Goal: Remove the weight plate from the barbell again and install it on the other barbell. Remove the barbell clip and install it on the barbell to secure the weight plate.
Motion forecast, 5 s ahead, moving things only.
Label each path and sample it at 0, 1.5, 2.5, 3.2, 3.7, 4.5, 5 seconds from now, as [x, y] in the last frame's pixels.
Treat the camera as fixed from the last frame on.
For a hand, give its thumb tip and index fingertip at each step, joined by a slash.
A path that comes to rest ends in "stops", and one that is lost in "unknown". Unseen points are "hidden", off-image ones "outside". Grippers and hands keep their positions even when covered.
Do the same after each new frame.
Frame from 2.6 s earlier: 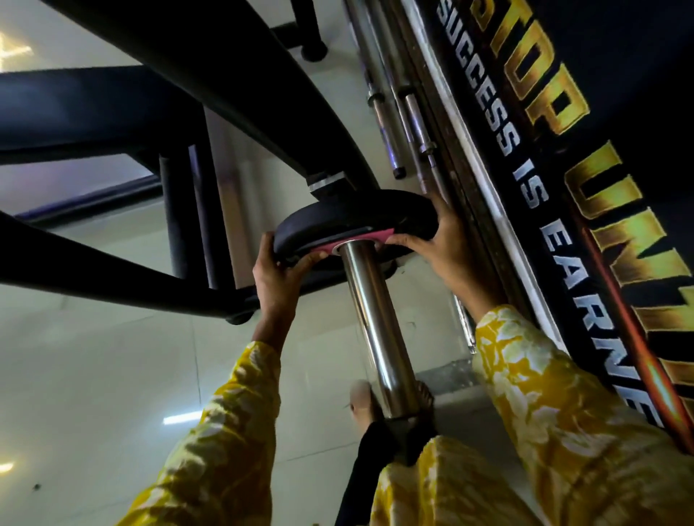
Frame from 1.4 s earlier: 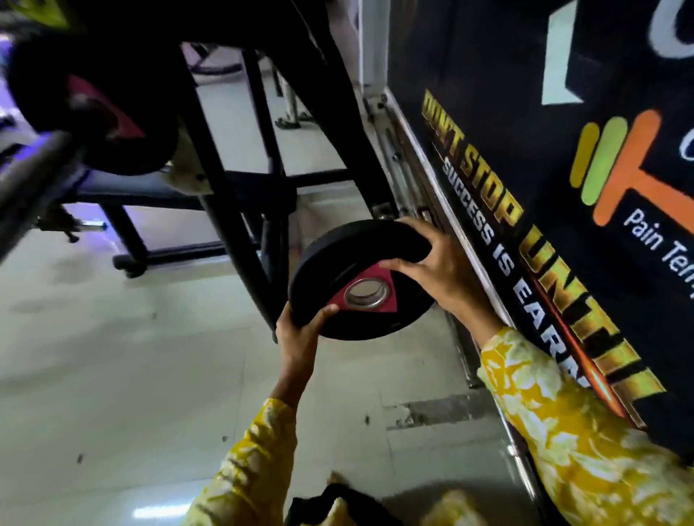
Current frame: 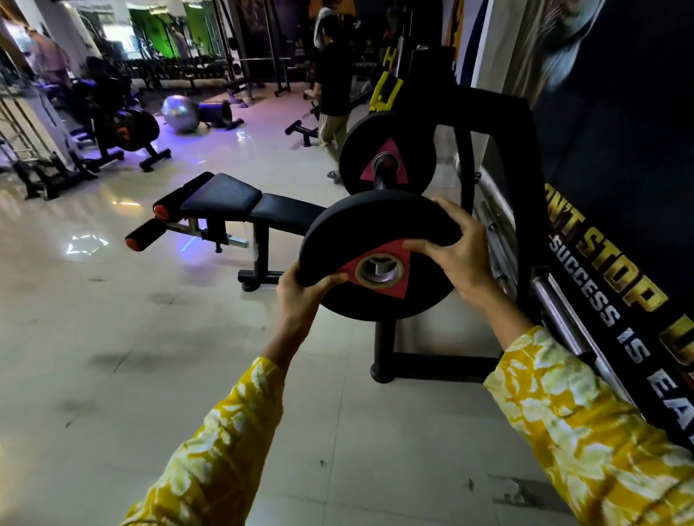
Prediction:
black weight plate with pink triangle: [380, 257] [386, 173] [385, 162] stops
yellow barbell clip: [385, 92] [385, 92] [385, 92] [378, 89] [375, 88] [332, 100] [340, 176]
left hand: [345, 276]/[328, 259] [370, 162]/[361, 132] [365, 143]/[357, 121] [372, 90]/[374, 101] [385, 80]/[376, 94] [336, 91]/[340, 103] [337, 172]/[340, 176]
right hand: [399, 239]/[425, 202] [405, 164]/[421, 137] [399, 145]/[411, 122] [365, 114]/[383, 98] [366, 123]/[388, 105] [385, 132]/[398, 113] [387, 183]/[389, 178]

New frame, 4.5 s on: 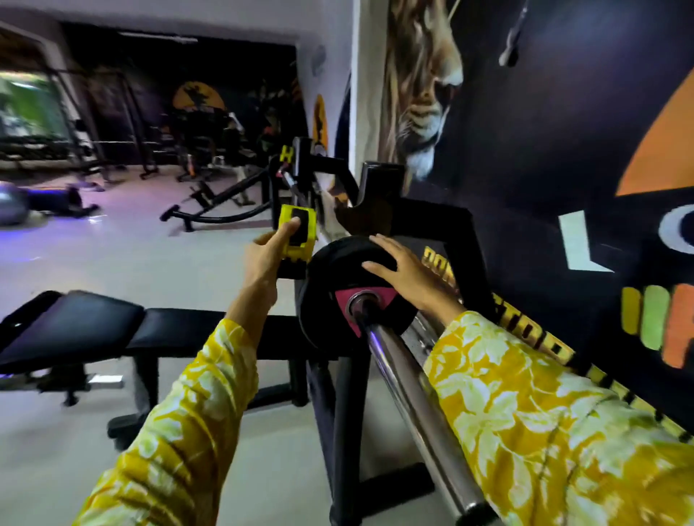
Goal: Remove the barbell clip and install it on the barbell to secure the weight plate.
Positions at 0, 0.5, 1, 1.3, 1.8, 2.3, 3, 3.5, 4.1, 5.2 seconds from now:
yellow barbell clip: [296, 234] [384, 392] outside outside [455, 468] [390, 341] [371, 313] stops
left hand: [299, 221]/[301, 233] [362, 371]/[360, 370] outside/[456, 478] outside/[422, 498] [414, 497]/[439, 485] [370, 359]/[368, 360] [351, 312]/[352, 312] [351, 290]/[354, 304] [348, 307]/[350, 315] [369, 298]/[323, 272]
right hand: [363, 264]/[369, 237] [392, 339]/[383, 324] [521, 465]/[490, 467] outside/[495, 451] [486, 472]/[469, 416] [418, 366]/[405, 359] [387, 307]/[382, 303] [386, 317]/[389, 292] [397, 303]/[388, 304] [388, 286]/[391, 301]

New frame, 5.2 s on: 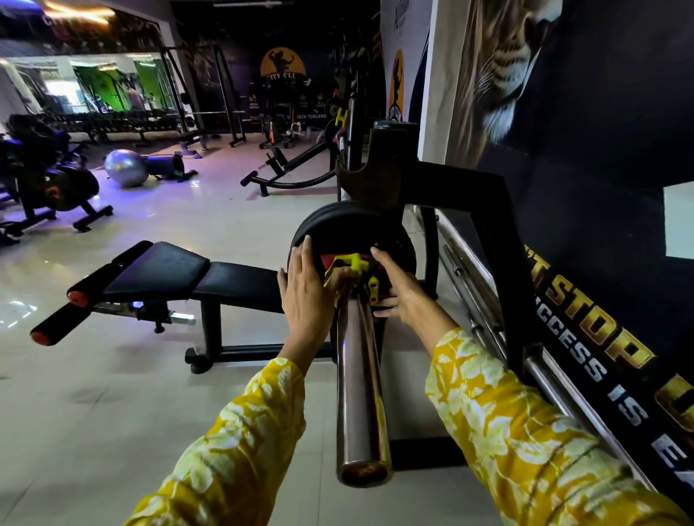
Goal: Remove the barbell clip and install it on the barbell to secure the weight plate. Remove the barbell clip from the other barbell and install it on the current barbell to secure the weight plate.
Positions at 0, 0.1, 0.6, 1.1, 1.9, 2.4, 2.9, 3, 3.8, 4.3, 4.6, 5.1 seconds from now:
left hand: [345, 263]/[305, 235] [344, 264]/[299, 231] [343, 263]/[287, 236] [349, 268]/[330, 228] [347, 270]/[327, 230] [348, 270]/[327, 229] [345, 290]/[332, 265] [341, 296]/[328, 270] outside outside outside outside
right hand: [370, 253]/[384, 270] [370, 256]/[383, 273] [387, 267]/[364, 296] [386, 268]/[357, 298] [374, 288]/[361, 291] [380, 283]/[367, 298] [387, 288]/[377, 300] [384, 298]/[385, 289] outside outside outside outside

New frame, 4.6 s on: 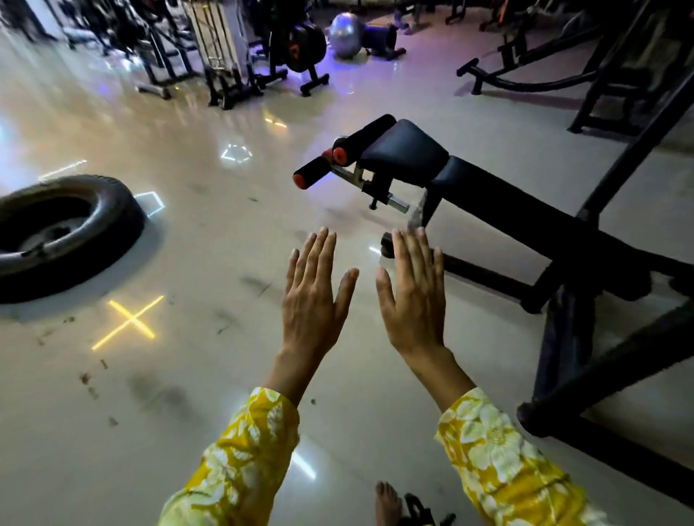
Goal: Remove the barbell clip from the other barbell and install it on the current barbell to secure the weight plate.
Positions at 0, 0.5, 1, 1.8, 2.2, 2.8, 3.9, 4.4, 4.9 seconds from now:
left hand: [352, 266]/[328, 232] [230, 182]/[215, 171] [194, 143]/[189, 143] [225, 77]/[224, 75] [274, 66]/[275, 65] [351, 45]/[355, 45] [496, 27]/[502, 27] [569, 18]/[578, 18] outside
right hand: [378, 261]/[396, 229] [247, 172]/[255, 158] [207, 143]/[214, 133] [235, 79]/[241, 74] [281, 64]/[289, 63] [356, 47]/[364, 46] [494, 30]/[503, 30] [564, 21]/[573, 20] outside

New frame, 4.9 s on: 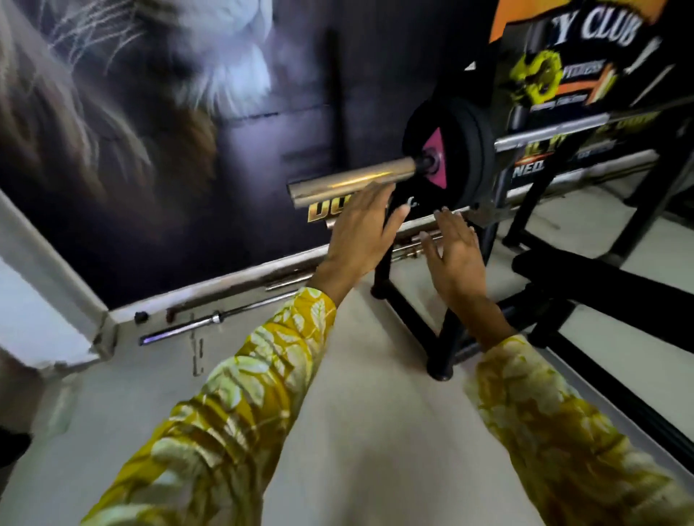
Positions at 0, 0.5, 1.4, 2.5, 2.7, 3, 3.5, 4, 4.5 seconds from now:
yellow barbell clip: [537, 77] [537, 77] [535, 80] [434, 171] [390, 192] [301, 198] [273, 190] [305, 188] [382, 160]
left hand: [404, 206]/[388, 191] [487, 97]/[478, 82] [481, 106]/[476, 98] [419, 176]/[419, 164] [371, 190]/[380, 176] [280, 196]/[294, 182] [258, 184]/[284, 178] [294, 189]/[318, 181] [373, 164]/[387, 156]
right hand: [424, 232]/[438, 210] [517, 138]/[540, 126] [547, 90]/[533, 96] [448, 178]/[453, 178] [401, 210]/[405, 202] [309, 216]/[330, 209] [267, 202]/[291, 199] [302, 206]/[313, 191] [379, 131]/[403, 177]

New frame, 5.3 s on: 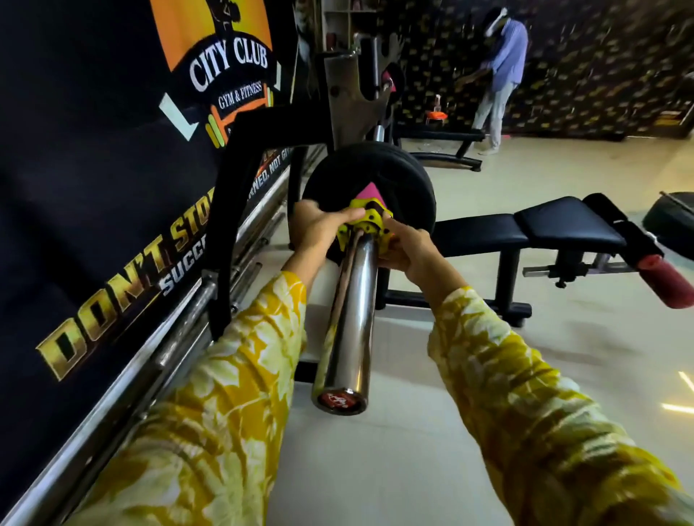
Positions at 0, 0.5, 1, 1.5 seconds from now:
left hand: [369, 207]/[343, 211] [367, 189]/[347, 208] [339, 207]/[351, 242] [340, 216]/[348, 240]
right hand: [378, 217]/[381, 233] [380, 216]/[371, 238] stops

